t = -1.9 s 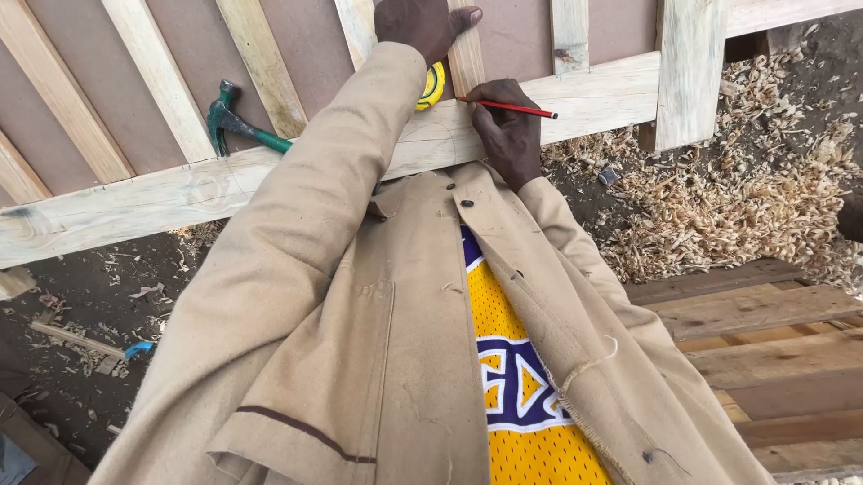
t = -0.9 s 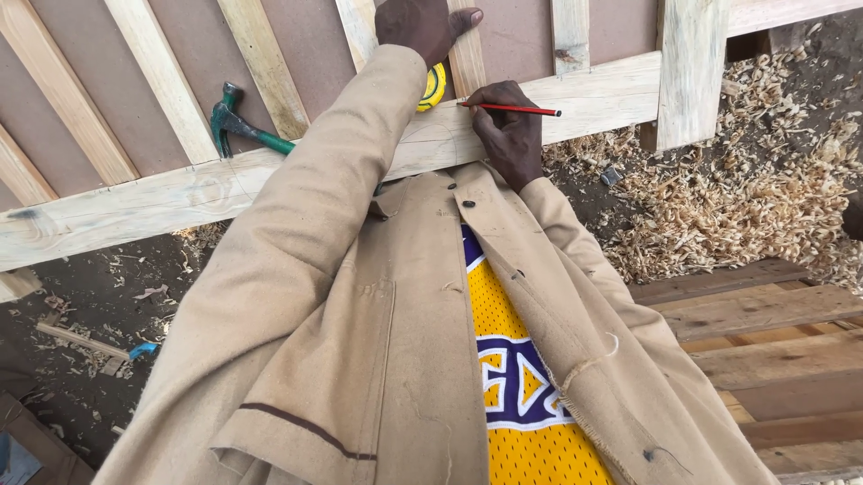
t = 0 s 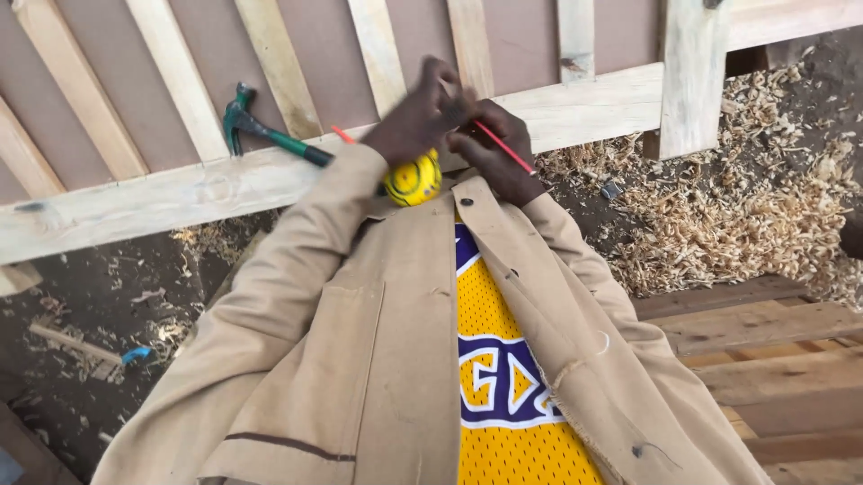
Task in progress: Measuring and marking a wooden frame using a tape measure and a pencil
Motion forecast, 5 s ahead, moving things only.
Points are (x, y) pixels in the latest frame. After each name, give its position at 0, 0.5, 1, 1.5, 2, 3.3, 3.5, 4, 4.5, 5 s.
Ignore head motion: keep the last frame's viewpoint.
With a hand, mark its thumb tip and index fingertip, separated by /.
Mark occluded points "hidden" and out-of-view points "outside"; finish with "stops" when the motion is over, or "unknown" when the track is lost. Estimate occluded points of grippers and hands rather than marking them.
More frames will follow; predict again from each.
yellow tape measure: (413, 179) (390, 202) (266, 248) (177, 283) (208, 225) (322, 148) (324, 152) (376, 109) (366, 98) (364, 109)
red pencil: (503, 147) (460, 159) (332, 195) (132, 147) (273, 174) (467, 80) (469, 77) stops
green claw hammer: (272, 135) (272, 135) (262, 143) (99, 59) (102, 68) stops
pale wooden slat: (378, 51) (378, 51) (378, 51) (378, 51) (378, 51) (378, 51) (378, 51) (365, 28) (355, 15) (344, 16)
left hand: (473, 95)/(455, 88) (410, 156)/(390, 160) (246, 195)/(259, 218) (157, 263)/(161, 247) (215, 192)/(227, 180) (319, 100)/(319, 107) (318, 108)/(326, 102) (394, 43)/(340, 25) (376, 31)/(343, 28) (373, 43)/(331, 33)
right hand: (449, 140)/(454, 126) (408, 176)/(416, 149) (319, 188)/(300, 154) (127, 123)/(96, 112) (216, 182)/(220, 171) (434, 66)/(427, 54) (430, 57)/(429, 49) (426, 41)/(421, 42) (433, 39)/(426, 41) (435, 40)/(426, 42)

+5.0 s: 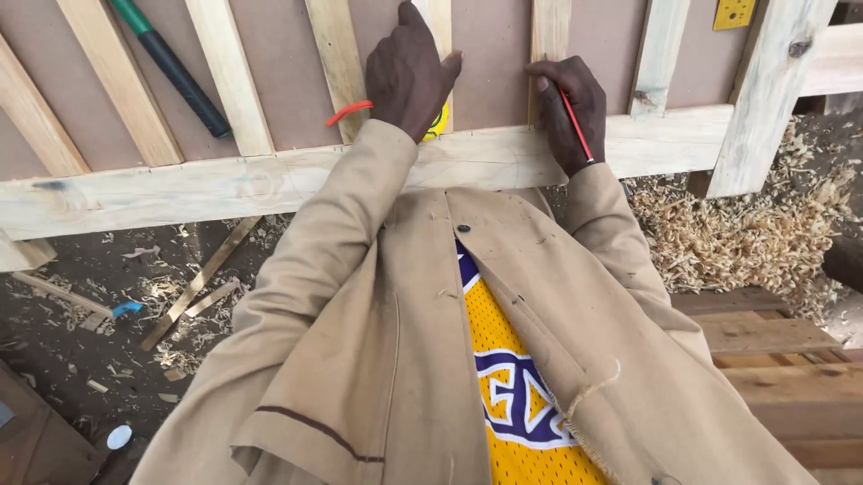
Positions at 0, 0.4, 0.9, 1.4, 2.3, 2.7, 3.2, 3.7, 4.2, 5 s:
yellow tape measure: (437, 123) (437, 123) (416, 210) (382, 185) (405, 134) (429, 121) (432, 122) (431, 125) (443, 126) (446, 125)
red pencil: (574, 121) (573, 124) (505, 187) (596, 156) (557, 127) (553, 127) (553, 127) (554, 128) (554, 127) (562, 129)
pale wooden slat: (438, 27) (439, 33) (439, 71) stops
left hand: (457, 54)/(417, 40) (469, 57)/(411, 28) (489, 201)/(462, 88) (412, 156)/(401, 150) (408, 132)/(401, 140) (414, 124)/(412, 141) (419, 129)/(415, 138) (420, 132)/(418, 141) (429, 136)/(415, 144) (416, 135)/(417, 142)
right hand: (542, 77)/(527, 74) (540, 78)/(525, 75) (449, 182)/(448, 156) (540, 122)/(556, 116) (518, 109)/(515, 93) (515, 105)/(514, 98) (518, 108)/(516, 102) (518, 109)/(516, 105) (518, 110)/(516, 105) (527, 101)/(517, 100)

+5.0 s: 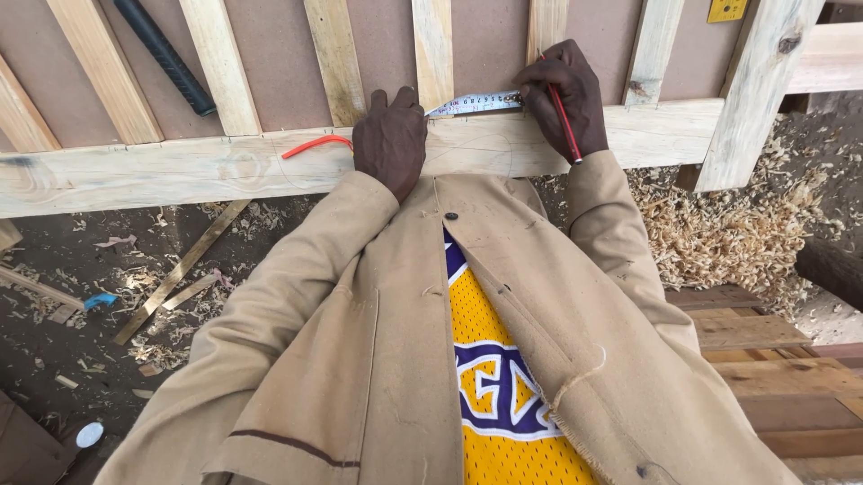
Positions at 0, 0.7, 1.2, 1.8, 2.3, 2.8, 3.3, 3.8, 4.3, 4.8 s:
yellow tape measure: (442, 109) (443, 109) (444, 108) (447, 108) (448, 108) (446, 110) (391, 149) stops
red pencil: (561, 115) (585, 110) (552, 138) (512, 131) (512, 133) (517, 130) (488, 136) (472, 135) stops
left hand: (411, 120)/(412, 127) (411, 128)/(416, 128) (415, 122)/(418, 127) (421, 120)/(418, 128) (421, 119)/(417, 126) (420, 113)/(415, 126) (407, 91)/(387, 107) (420, 91)/(396, 80) (420, 91)/(394, 95) (420, 90)/(393, 91)
right hand: (526, 85)/(516, 84) (549, 69)/(535, 62) (503, 105)/(509, 103) (475, 127)/(467, 123) (476, 129)/(468, 128) (479, 130)/(472, 126) (451, 132)/(449, 130) (440, 134)/(432, 135) stops

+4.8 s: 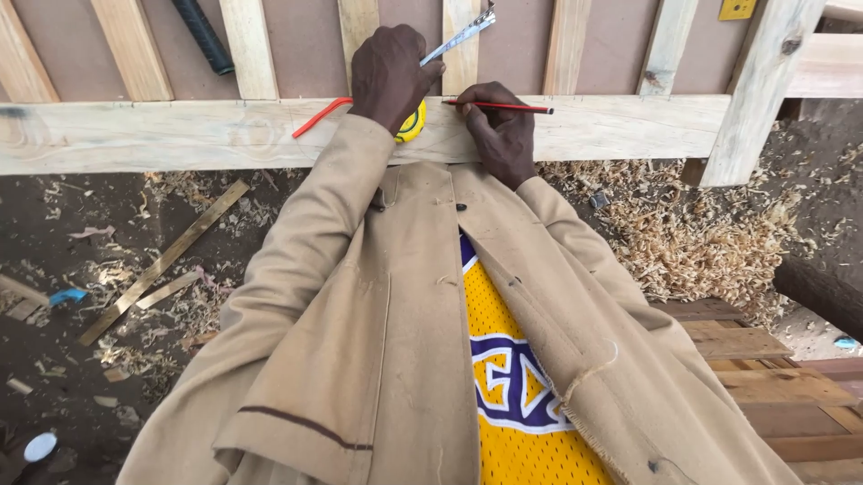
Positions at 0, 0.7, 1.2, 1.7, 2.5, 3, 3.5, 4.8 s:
yellow tape measure: (411, 123) (411, 123) (411, 123) (412, 123) (412, 123) (430, 123) (360, 180) (403, 183)
red pencil: (500, 106) (499, 106) (502, 106) (499, 108) (499, 105) (521, 103) (479, 139) hidden
left hand: (442, 66)/(415, 64) (441, 68)/(415, 63) (441, 67)/(413, 65) (442, 66)/(415, 68) (441, 67)/(415, 64) (450, 78)/(440, 66) (420, 147)/(376, 154) (384, 127)/(397, 139)
right hand: (468, 105)/(461, 104) (467, 103)/(460, 108) (470, 105)/(461, 105) (466, 106)/(459, 109) (469, 107)/(459, 107) (476, 105)/(478, 109) (434, 126)/(433, 134) unknown

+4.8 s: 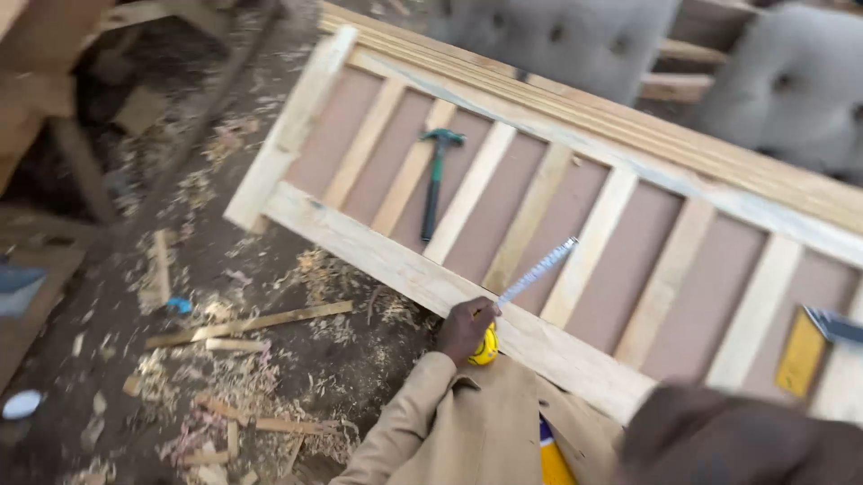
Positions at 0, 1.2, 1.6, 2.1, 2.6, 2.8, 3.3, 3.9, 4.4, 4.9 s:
yellow tape measure: (484, 345) (386, 231) (412, 218) (403, 172) (423, 159) (400, 202) (396, 249) (407, 258) (409, 264) (421, 275)
red pencil: hidden (458, 250) (453, 228) (463, 230) (491, 230) (506, 225) (495, 224) (545, 275) (551, 298) (546, 296)
green claw hammer: (436, 178) (436, 178) (432, 166) (429, 121) (451, 92) (437, 130) (437, 130) (437, 130) (437, 130) hidden
darker tan wooden slat: (529, 218) (529, 218) (529, 218) (529, 218) (529, 191) (523, 198) (500, 197) (475, 215) stops
left hand: (492, 305)/(495, 317) (387, 202)/(395, 206) (424, 183)/(429, 190) (422, 138)/(425, 144) (431, 125)/(435, 135) (412, 171)/(417, 186) (414, 215)/(422, 227) (438, 249)/(434, 251) (441, 255)/(435, 258) (448, 257)/(444, 262)
right hand: outside/(803, 316) (447, 236)/(453, 237) (438, 222)/(448, 224) (447, 224)/(452, 221) (472, 219)/(493, 217) (474, 216)/(510, 223) (467, 217)/(497, 222) (520, 263)/(529, 256) (537, 290)/(537, 289) (526, 293)/(527, 287)

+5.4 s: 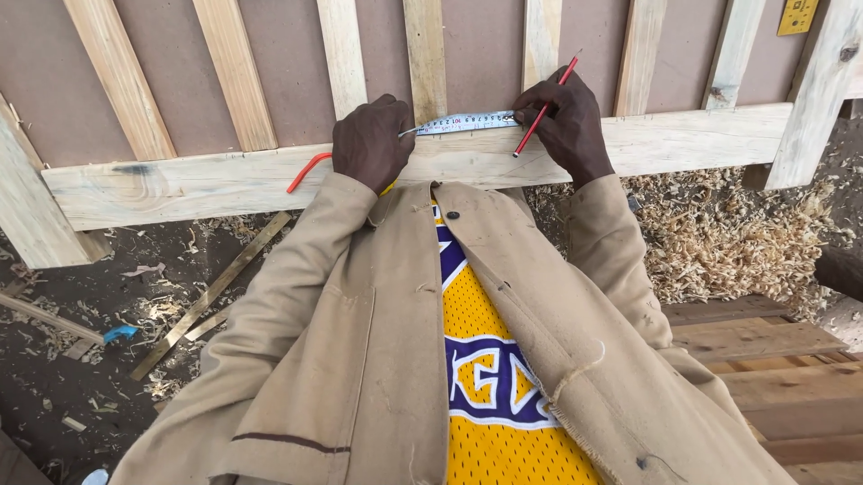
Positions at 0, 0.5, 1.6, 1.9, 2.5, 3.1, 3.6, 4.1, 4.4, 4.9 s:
yellow tape measure: (388, 185) (428, 128) (431, 129) (429, 129) (433, 128) stops
red pencil: (546, 106) (545, 105) (547, 104) (546, 105) (547, 106) (577, 114) (509, 145) stops
right hand: (519, 118)/(514, 112) (517, 118)/(514, 111) (518, 118)/(514, 110) (518, 118)/(514, 110) (519, 117)/(515, 110) (563, 83)/(552, 56) (481, 134)/(480, 130) (480, 139)/(473, 134) stops

